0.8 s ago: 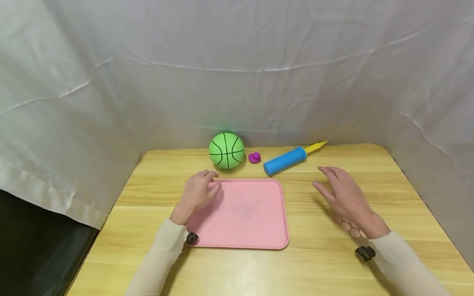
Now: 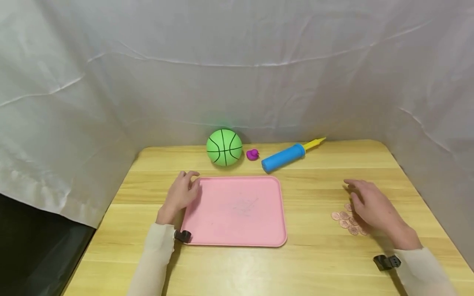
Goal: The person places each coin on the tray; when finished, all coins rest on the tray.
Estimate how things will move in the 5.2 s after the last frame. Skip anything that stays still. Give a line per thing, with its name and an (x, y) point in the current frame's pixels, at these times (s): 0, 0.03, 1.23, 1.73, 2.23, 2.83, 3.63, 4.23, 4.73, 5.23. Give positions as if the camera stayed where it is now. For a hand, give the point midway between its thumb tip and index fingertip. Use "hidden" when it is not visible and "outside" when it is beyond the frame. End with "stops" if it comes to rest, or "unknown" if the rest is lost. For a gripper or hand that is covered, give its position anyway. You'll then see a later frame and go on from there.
pink plastic tray: (235, 210) (235, 210) (234, 211) (243, 212) (261, 209) (270, 210) stops
copper coin: (349, 207) (349, 207) (349, 207) (349, 207) (349, 207) (350, 205) (347, 206) (323, 199) (287, 199) (267, 193)
left hand: (202, 178) (201, 179) (197, 191) (204, 192) (217, 192) (226, 191) stops
right hand: (349, 187) (349, 188) (344, 202) (342, 202) (343, 203) (346, 203) (346, 208) (322, 200) (288, 200) (270, 192)

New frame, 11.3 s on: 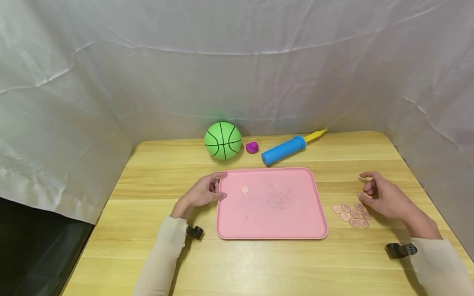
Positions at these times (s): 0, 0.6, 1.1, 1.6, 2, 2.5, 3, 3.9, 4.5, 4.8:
copper coin: (361, 195) (361, 195) (346, 190) (320, 190) (299, 193) (275, 192) (266, 188) (256, 188) stops
right hand: (359, 186) (356, 192) (348, 188) (322, 189) (300, 193) (275, 191) (269, 186) (258, 184) (258, 184) (266, 185)

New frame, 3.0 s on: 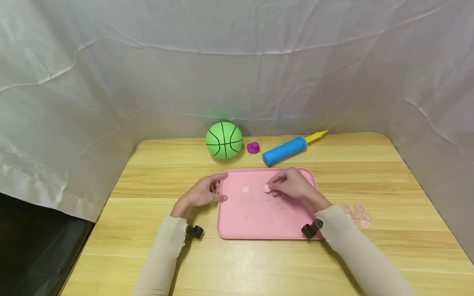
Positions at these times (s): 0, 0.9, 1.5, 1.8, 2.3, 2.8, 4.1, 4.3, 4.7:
copper coin: (267, 188) (257, 188) stops
right hand: (270, 186) (259, 184) (259, 184) (266, 185) (279, 188) (302, 188) (332, 206) (333, 206) (332, 201)

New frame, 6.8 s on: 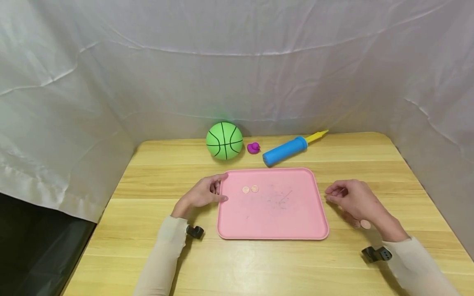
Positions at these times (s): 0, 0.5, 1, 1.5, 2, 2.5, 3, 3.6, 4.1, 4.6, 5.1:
copper coin: (327, 197) (307, 192) (291, 189) (277, 187) (265, 187) stops
right hand: (326, 197) (306, 191) (291, 188) (276, 185) (265, 185) (266, 183) (269, 181) (286, 185) (304, 191) (321, 194) (335, 202)

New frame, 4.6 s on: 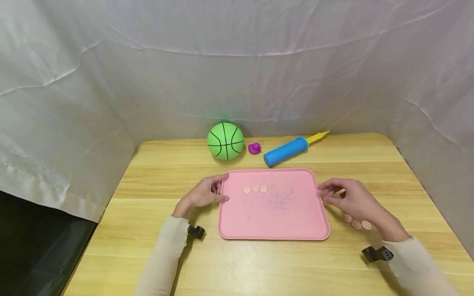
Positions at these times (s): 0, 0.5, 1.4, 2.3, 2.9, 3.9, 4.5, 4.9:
right hand: (322, 194) (337, 202) (344, 209) (342, 205) stops

